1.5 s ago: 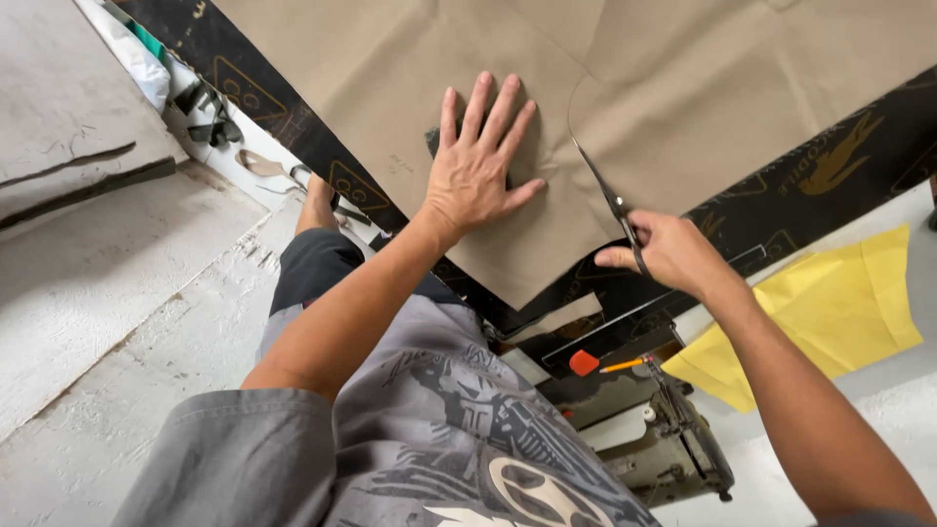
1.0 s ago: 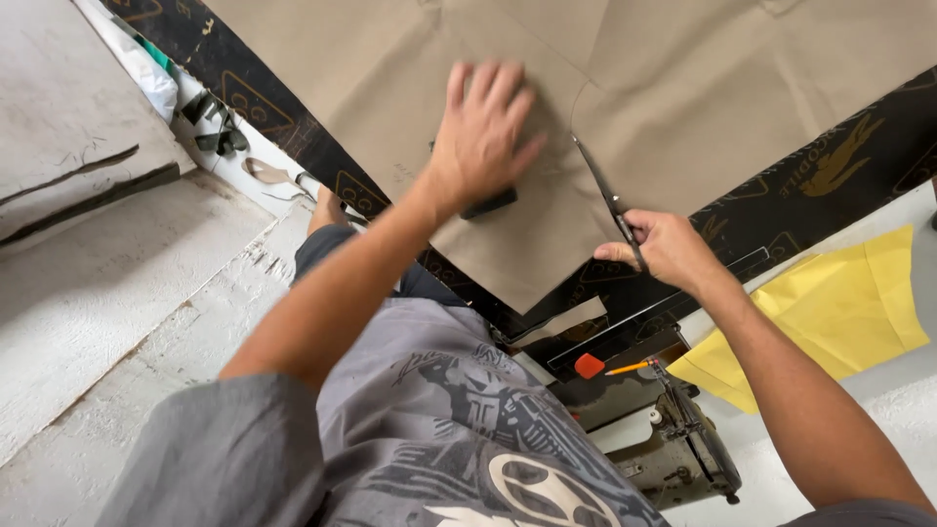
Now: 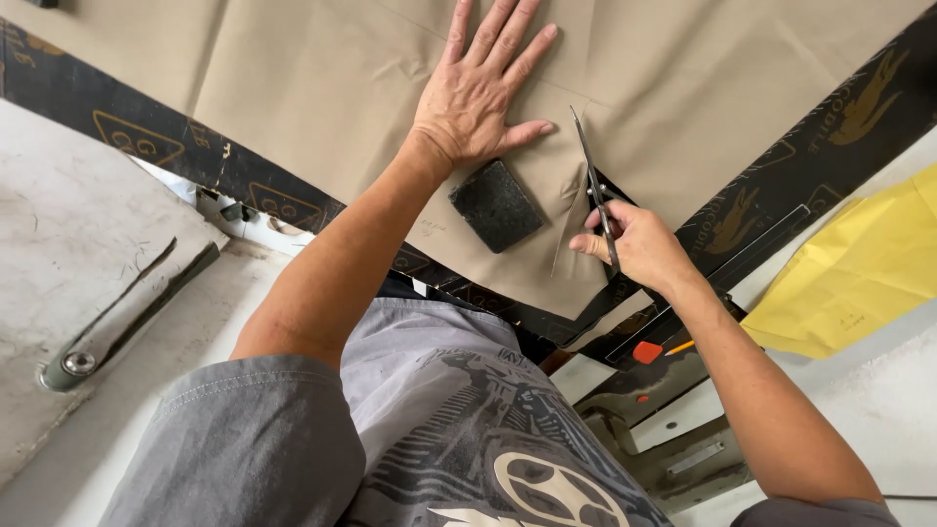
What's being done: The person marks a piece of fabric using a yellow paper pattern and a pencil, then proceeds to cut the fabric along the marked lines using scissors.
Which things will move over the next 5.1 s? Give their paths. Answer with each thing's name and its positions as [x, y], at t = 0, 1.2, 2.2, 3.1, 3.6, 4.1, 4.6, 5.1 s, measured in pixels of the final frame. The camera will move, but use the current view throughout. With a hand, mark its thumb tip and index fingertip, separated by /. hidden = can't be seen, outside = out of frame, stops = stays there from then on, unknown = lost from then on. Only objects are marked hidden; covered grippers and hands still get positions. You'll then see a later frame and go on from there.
black-handled metal scissors: [594, 187] [563, 186] [637, 129] [630, 115] [603, 100] [583, 85] [541, 69] [555, 63]
left hand: [557, 129]/[556, 24] [609, 130]/[566, 17] [541, 188]/[536, 144] [538, 192]/[535, 145] [493, 135]/[470, 93] [414, 42]/outside [411, 42]/outside [295, 36]/[201, 23]
right hand: [569, 243]/[591, 235] [523, 215]/[535, 233] [644, 186]/[644, 166] [644, 177]/[679, 154] [617, 166]/[644, 147] [591, 152]/[622, 130] [560, 138]/[607, 99] [572, 128]/[614, 99]

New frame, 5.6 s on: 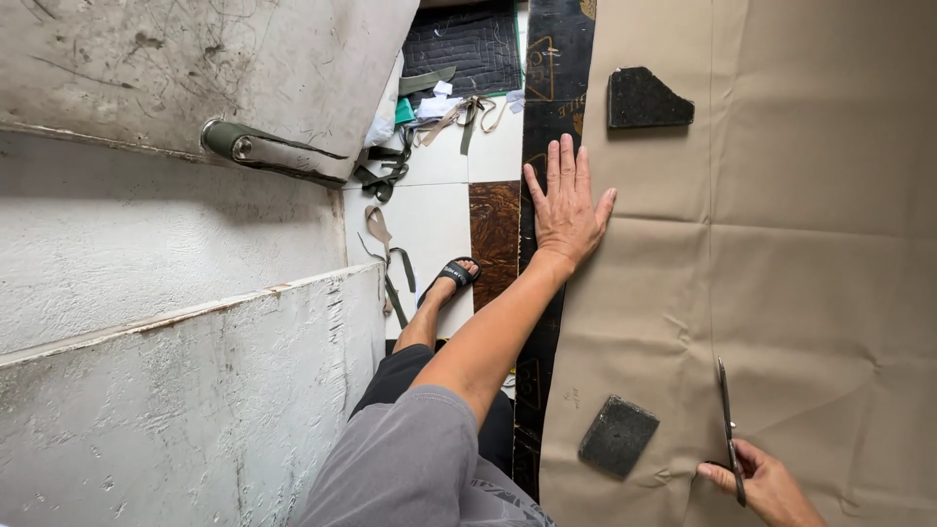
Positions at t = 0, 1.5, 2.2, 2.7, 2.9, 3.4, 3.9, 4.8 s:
black-handled metal scissors: [729, 430] [733, 406] [726, 379] [729, 346] [727, 335] [728, 308] [725, 299] [721, 255]
left hand: [614, 190]/[584, 144] [708, 316]/[703, 241] [704, 316]/[698, 238] [705, 313]/[699, 236] [704, 315]/[700, 237] [703, 313]/[699, 236] [679, 189]/[694, 137] [669, 162]/[687, 85]
right hand: [702, 466]/[708, 463] [710, 443]/[745, 457] [694, 412]/[734, 431] [696, 381]/[732, 399] [692, 365]/[716, 380] [696, 341]/[707, 349] [693, 331]/[714, 348] [688, 294]/[728, 305]

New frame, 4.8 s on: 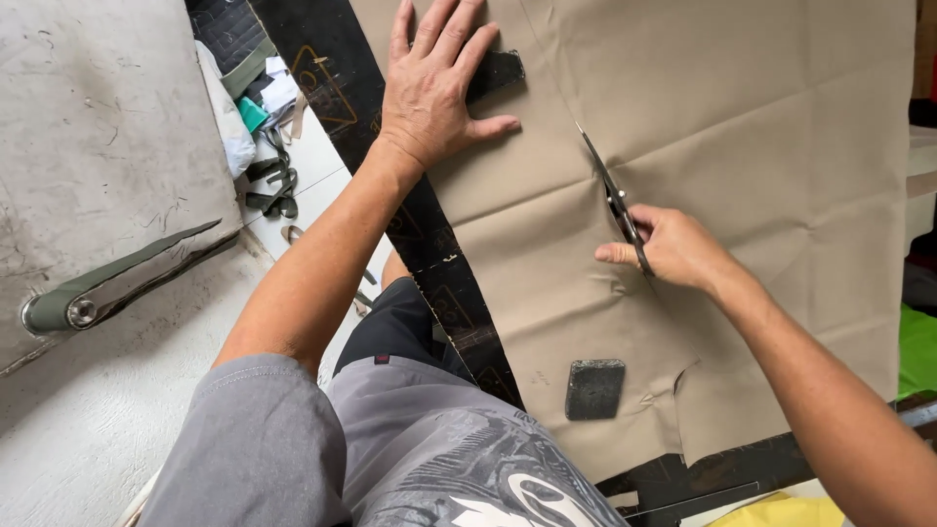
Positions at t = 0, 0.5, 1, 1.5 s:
black-handled metal scissors: [615, 199] [602, 172] [594, 146] [584, 124]
right hand: [596, 257]/[639, 250] [585, 234]/[626, 229] [574, 209]/[615, 206] [558, 186]/[601, 184]

